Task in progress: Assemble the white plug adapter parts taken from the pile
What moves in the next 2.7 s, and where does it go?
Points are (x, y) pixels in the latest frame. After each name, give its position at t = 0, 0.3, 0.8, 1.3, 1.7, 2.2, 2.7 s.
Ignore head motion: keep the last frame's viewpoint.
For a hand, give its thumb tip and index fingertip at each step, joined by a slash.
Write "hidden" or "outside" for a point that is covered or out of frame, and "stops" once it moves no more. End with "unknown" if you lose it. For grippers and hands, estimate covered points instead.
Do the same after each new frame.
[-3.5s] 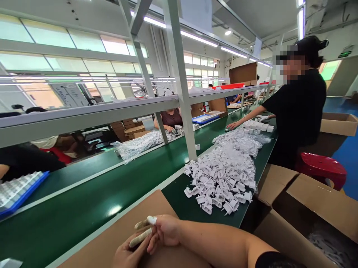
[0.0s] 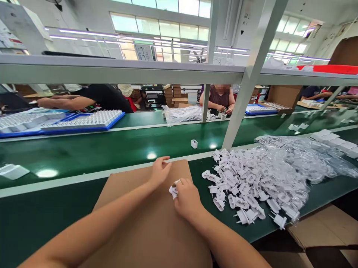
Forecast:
white pronged plug cap: (174, 191) (172, 195) (181, 176) (172, 188) (167, 193) (167, 192) (169, 195)
white open adapter housing: (194, 144) (194, 144) (167, 160) (121, 214) (125, 209) (129, 208) (120, 212)
left hand: (171, 163)/(170, 159) (193, 148)/(185, 142) (177, 160)/(179, 156) (170, 204)/(169, 189) (167, 201)/(168, 196) (168, 200)/(168, 198) (167, 201)/(167, 200)
right hand: (178, 196)/(174, 190) (175, 197)/(174, 196) (178, 174)/(178, 173) (167, 185)/(173, 176) (168, 193)/(163, 189) (168, 191)/(163, 189) (173, 194)/(168, 192)

